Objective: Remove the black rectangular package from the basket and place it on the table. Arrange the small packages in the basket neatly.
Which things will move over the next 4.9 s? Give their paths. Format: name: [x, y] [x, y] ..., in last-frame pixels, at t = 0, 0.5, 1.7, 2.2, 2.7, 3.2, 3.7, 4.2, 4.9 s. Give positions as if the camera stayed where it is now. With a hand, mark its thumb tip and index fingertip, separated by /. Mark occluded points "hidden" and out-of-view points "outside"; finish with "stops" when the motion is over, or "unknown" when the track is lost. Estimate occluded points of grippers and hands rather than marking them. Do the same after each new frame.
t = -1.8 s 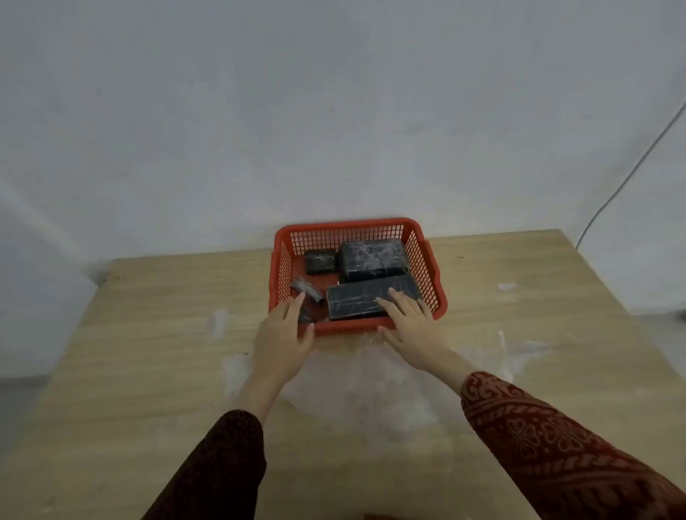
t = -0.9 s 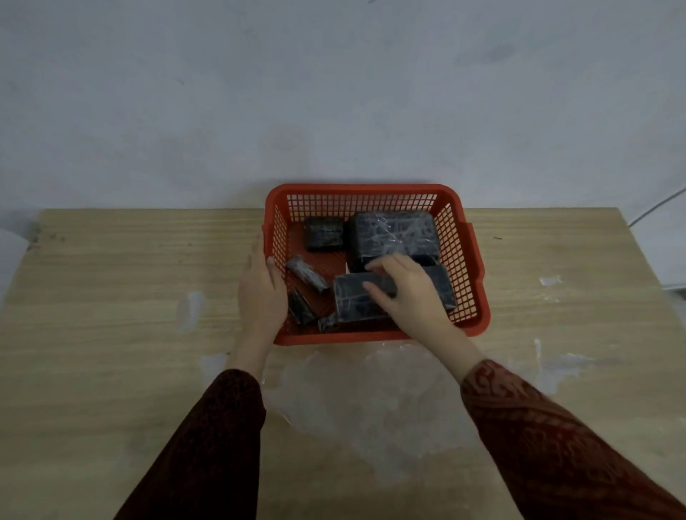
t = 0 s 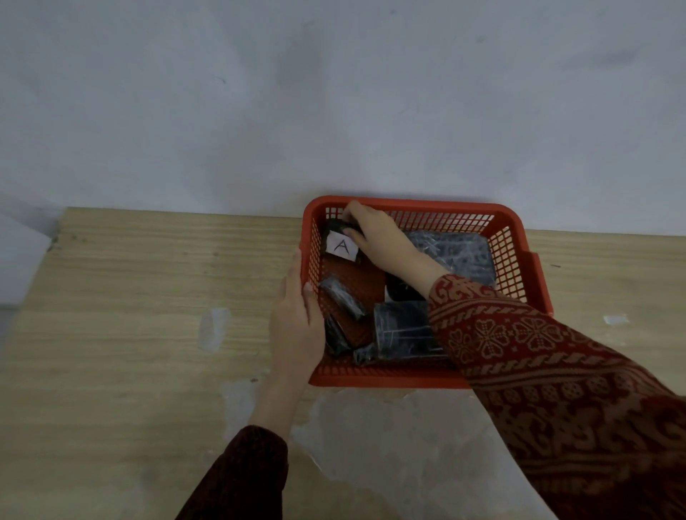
long flat black rectangular package: [415, 329] [415, 329] [434, 322] [492, 450] [487, 486] [469, 480] stops
small narrow grey-black package: [344, 298] [344, 298] [344, 298] [344, 298] [344, 298] [345, 300] [342, 286] [344, 280] [348, 283]
small short black package: [336, 337] [336, 337] [336, 337] [336, 337] [336, 337] [336, 337] [336, 337] [336, 337] [337, 322]
left hand: [308, 282]/[295, 248] [309, 288]/[294, 249] [369, 379]/[367, 376] [369, 381]/[363, 385] [369, 380]/[364, 381] [321, 328]/[327, 311] [304, 300]/[297, 265] [305, 298]/[294, 272] [307, 299]/[296, 272]
right hand: [345, 234]/[346, 219] [350, 259]/[345, 228] [457, 351]/[440, 305] [510, 489]/[500, 441] [483, 519]/[477, 476] [370, 318]/[360, 307] [358, 299]/[354, 283] [360, 286]/[353, 267] [337, 337]/[344, 310]

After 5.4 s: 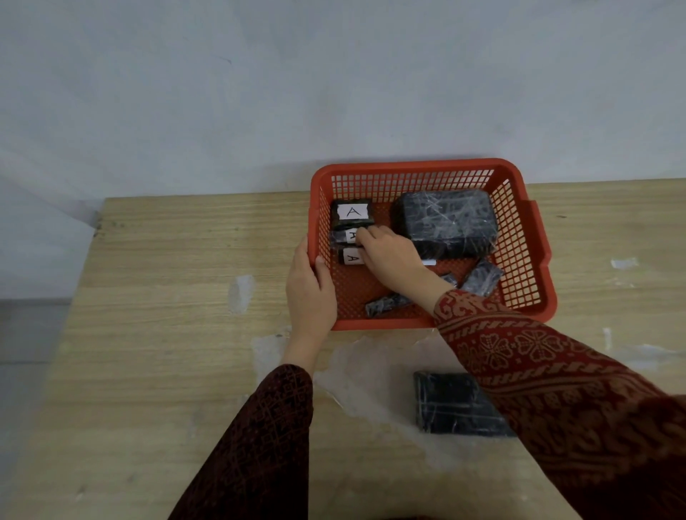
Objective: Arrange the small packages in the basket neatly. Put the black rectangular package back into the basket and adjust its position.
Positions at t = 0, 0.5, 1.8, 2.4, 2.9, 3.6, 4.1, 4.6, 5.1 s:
small black package with large A label: [481, 280] [481, 280] [379, 274] [359, 275] stops
long thin black stick package: [394, 301] [394, 301] [394, 301] [394, 301] [408, 297] [398, 307] stops
left hand: [317, 256]/[310, 234] [318, 256]/[310, 235] [316, 255]/[308, 234] [318, 255]/[309, 233] [317, 255]/[310, 234] [321, 258]/[307, 232] [422, 248]/[408, 219] [410, 227]/[398, 214] [435, 235]/[417, 201]
right hand: [362, 250]/[363, 241] [367, 261]/[366, 245] [376, 261]/[374, 265] [377, 283]/[376, 257] [435, 302]/[427, 294] [410, 291]/[406, 287] [467, 260]/[488, 216] [495, 221]/[525, 196] [453, 246]/[472, 200]

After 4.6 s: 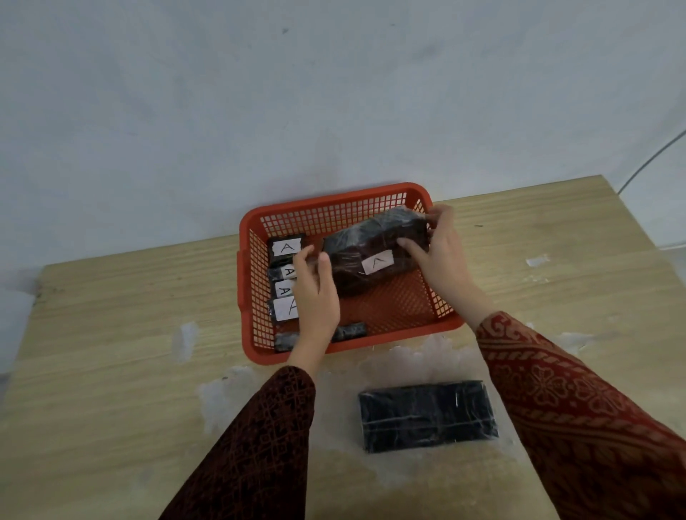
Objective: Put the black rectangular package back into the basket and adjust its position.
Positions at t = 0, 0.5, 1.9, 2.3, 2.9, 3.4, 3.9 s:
long flat black rectangular package: [427, 415] [427, 415] [426, 410] [410, 309] [378, 290] stops
large thick black wrapped box: [375, 250] [370, 238] stops
left hand: [325, 257]/[317, 247] [358, 260]/[339, 231] [379, 446]/[391, 404] [361, 333]/[346, 307] [345, 310]/[324, 279] [344, 307]/[329, 276] [350, 309]/[334, 285]
right hand: [403, 241]/[426, 216] [378, 267]/[390, 223] [474, 439]/[465, 395] [468, 313]/[480, 282] [407, 299]/[442, 260] [398, 297]/[422, 272] [390, 305]/[408, 299]

